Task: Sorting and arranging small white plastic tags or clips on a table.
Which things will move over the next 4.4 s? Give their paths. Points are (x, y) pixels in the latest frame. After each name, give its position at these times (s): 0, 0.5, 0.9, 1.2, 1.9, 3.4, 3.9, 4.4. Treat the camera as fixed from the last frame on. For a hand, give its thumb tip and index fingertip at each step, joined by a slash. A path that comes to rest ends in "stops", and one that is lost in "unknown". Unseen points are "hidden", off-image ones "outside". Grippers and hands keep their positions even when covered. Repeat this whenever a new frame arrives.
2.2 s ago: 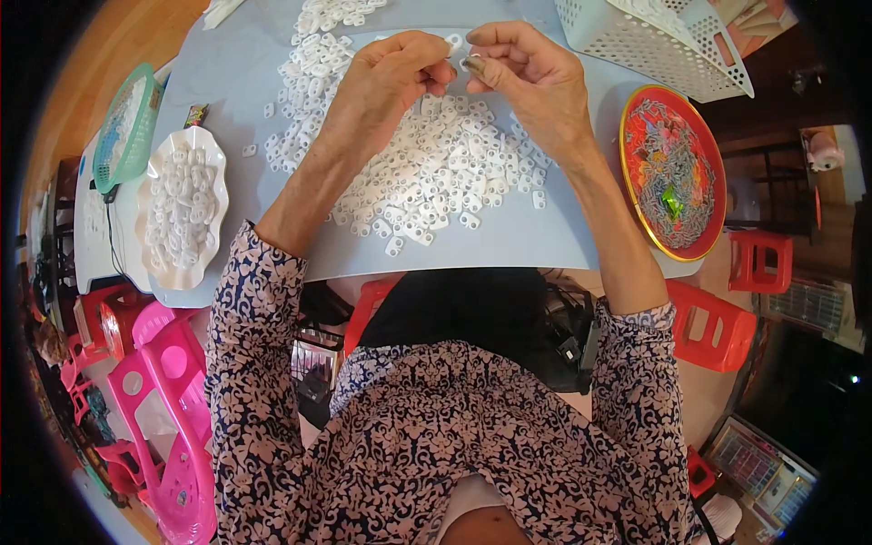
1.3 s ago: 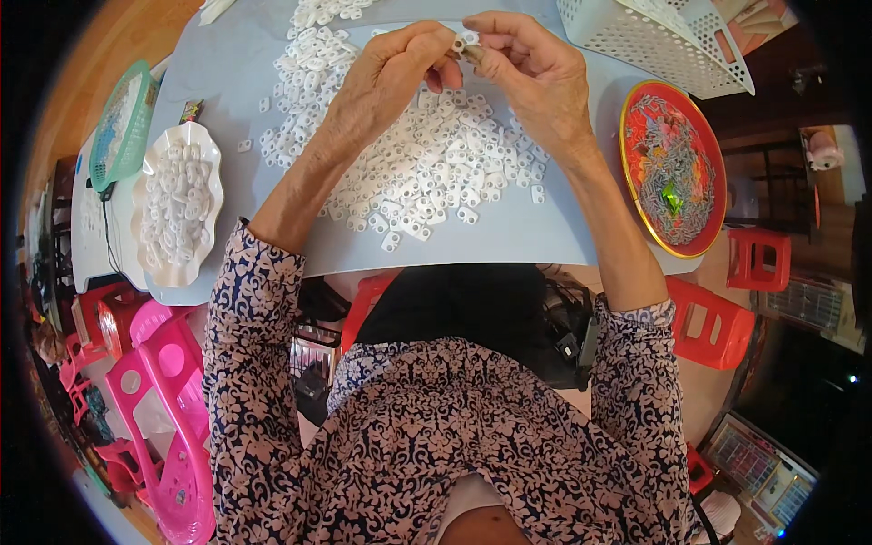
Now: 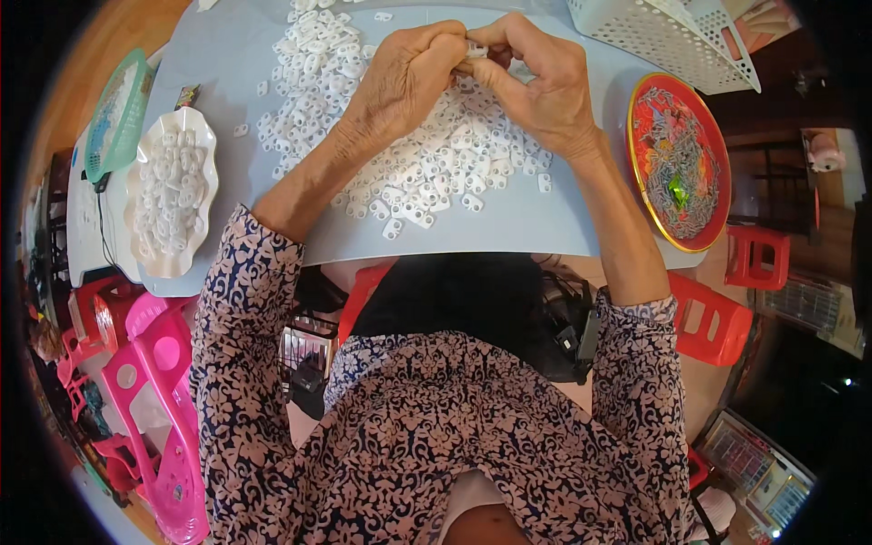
white plastic clip piece: (476, 50) (482, 51) (478, 36) (501, 5) hidden hidden hidden hidden
white plastic clip piece: (477, 53) (482, 53) (479, 39) (500, 8) hidden hidden hidden hidden
left hand: (458, 41)/(447, 68) (467, 43)/(452, 72) (463, 42)/(454, 67) (432, 25)/(443, 45) outside (409, 13)/(413, 38) (414, 18)/(415, 44) (418, 22)/(419, 49)
right hand: (464, 67)/(483, 48) (468, 64)/(480, 47) (490, 38)/(478, 35) (521, 12)/(513, 6) (403, 71)/(396, 61) (534, 48)/(533, 41) (532, 60)/(531, 58) (536, 58)/(537, 56)

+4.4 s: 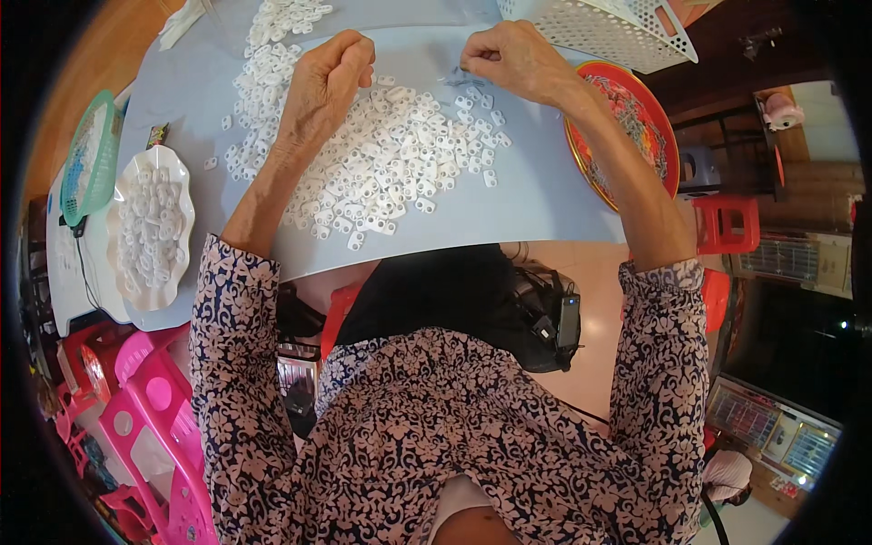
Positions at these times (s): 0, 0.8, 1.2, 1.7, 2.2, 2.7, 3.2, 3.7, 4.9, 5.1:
white plastic clip piece: hidden hidden hidden hidden (394, 77) (397, 68) (394, 47) (399, 58) (418, 65) (417, 64)
left hand: (363, 44)/(367, 68) (366, 42)/(368, 61) (332, 34)/(336, 41) (371, 66)/(370, 64) (383, 82)/(383, 76) (386, 74)/(385, 71) (388, 55)/(404, 58) (390, 58)/(398, 70) (408, 63)/(415, 80) (411, 62)/(419, 77)
right hand: (475, 62)/(476, 60) (456, 94)/(457, 90) (436, 64)/(436, 61) (422, 66)/(416, 55) (423, 69)/(411, 52) (417, 72)/(410, 61) (410, 56)/(401, 53) (411, 63)/(402, 58) (419, 45)/(409, 49) (419, 44)/(413, 48)

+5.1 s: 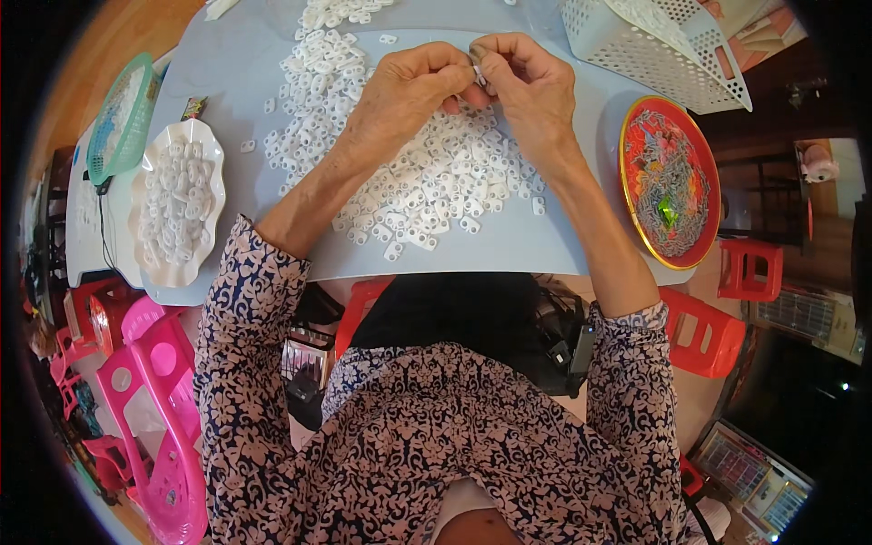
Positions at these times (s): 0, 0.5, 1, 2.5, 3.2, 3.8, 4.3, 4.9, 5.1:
left hand: (472, 73)/(479, 90) (480, 78)/(493, 82) (477, 82)/(490, 88) (460, 63)/(471, 75) (469, 74)/(478, 84) (468, 74)/(479, 79) (467, 68)/(480, 70) (463, 68)/(478, 78) (466, 72)/(474, 83)
right hand: (483, 55)/(476, 58) (489, 51)/(486, 52) (499, 47)/(501, 28) (486, 62)/(479, 40) (487, 58)/(484, 67) (488, 56)/(481, 64) (488, 53)/(481, 63) (478, 65)/(476, 66) (484, 59)/(481, 65)

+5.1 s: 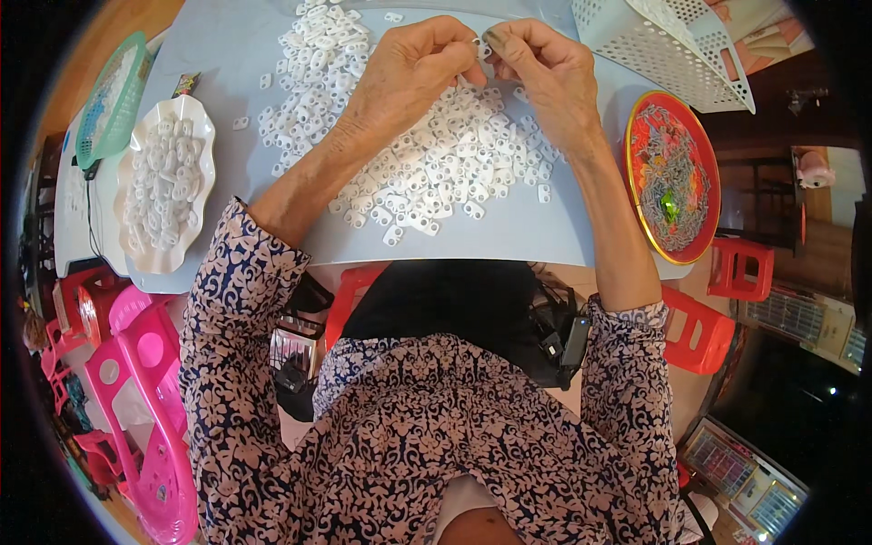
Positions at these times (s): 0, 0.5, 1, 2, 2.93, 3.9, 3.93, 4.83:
white plastic clip piece: hidden hidden (466, 72) (458, 25) (470, 33) (478, 43) stops
left hand: (473, 52)/(480, 65) (471, 42)/(486, 48) (461, 72)/(460, 67) (443, 31)/(445, 51) (459, 38)/(464, 51) (463, 34)/(456, 57) (463, 35)/(456, 57) (466, 36)/(452, 66)
right hand: (492, 40)/(488, 48) (494, 33)/(486, 43) (507, 31)/(498, 33) (487, 49)/(481, 35) (483, 53)/(477, 26) (465, 66)/(477, 39) (465, 66)/(478, 40) (484, 50)/(474, 40)

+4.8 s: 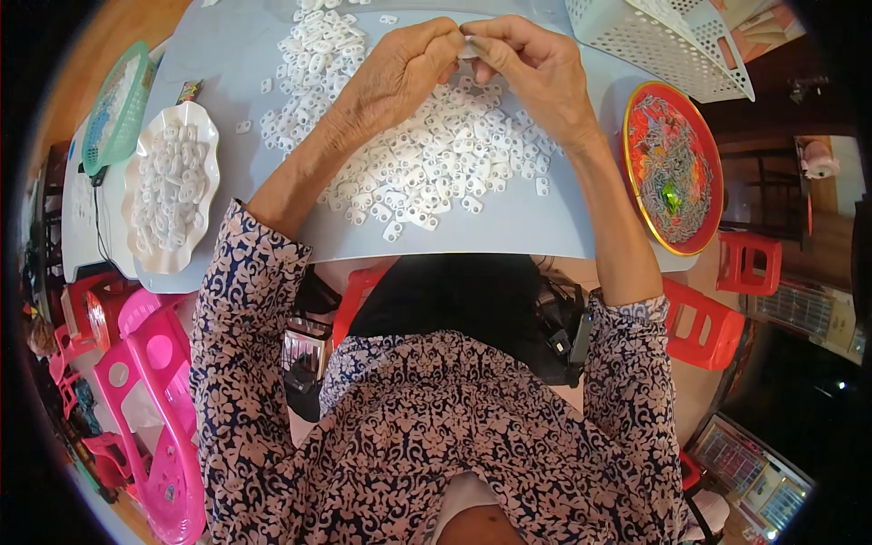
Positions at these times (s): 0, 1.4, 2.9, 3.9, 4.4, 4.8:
left hand: (457, 38)/(445, 67) outside (432, 52)/(436, 65) (443, 63)/(444, 79) unknown
right hand: (475, 51)/(465, 41) (452, 54)/(448, 40) (515, 62)/(513, 58) (517, 58)/(515, 54) (539, 54)/(536, 50) (506, 54)/(503, 55)

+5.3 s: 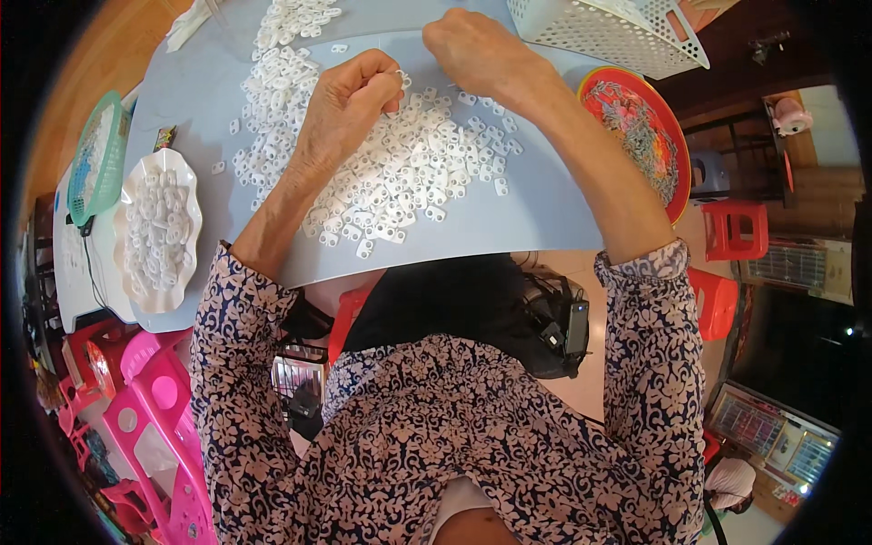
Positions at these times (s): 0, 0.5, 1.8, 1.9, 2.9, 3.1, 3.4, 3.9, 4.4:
white plastic clip piece: (403, 79) (401, 72) (413, 73) (412, 74) (415, 72) (420, 73) (416, 69) (437, 58) (425, 70)
left hand: (394, 80)/(398, 93) (390, 71)/(398, 84) (402, 74)/(404, 90) (402, 74)/(405, 91) (407, 77)/(412, 84) (411, 80)/(415, 87) (411, 74)/(420, 80) (314, 36)/(317, 29) (353, 87)/(353, 80)
right hand: (452, 54)/(445, 54) (422, 65)/(415, 61) (423, 62)/(418, 40) (423, 61)/(417, 40) (427, 59)/(422, 67) (426, 64)/(423, 73) (422, 63)/(423, 71) (438, 51)/(436, 51) (428, 66)/(421, 64)

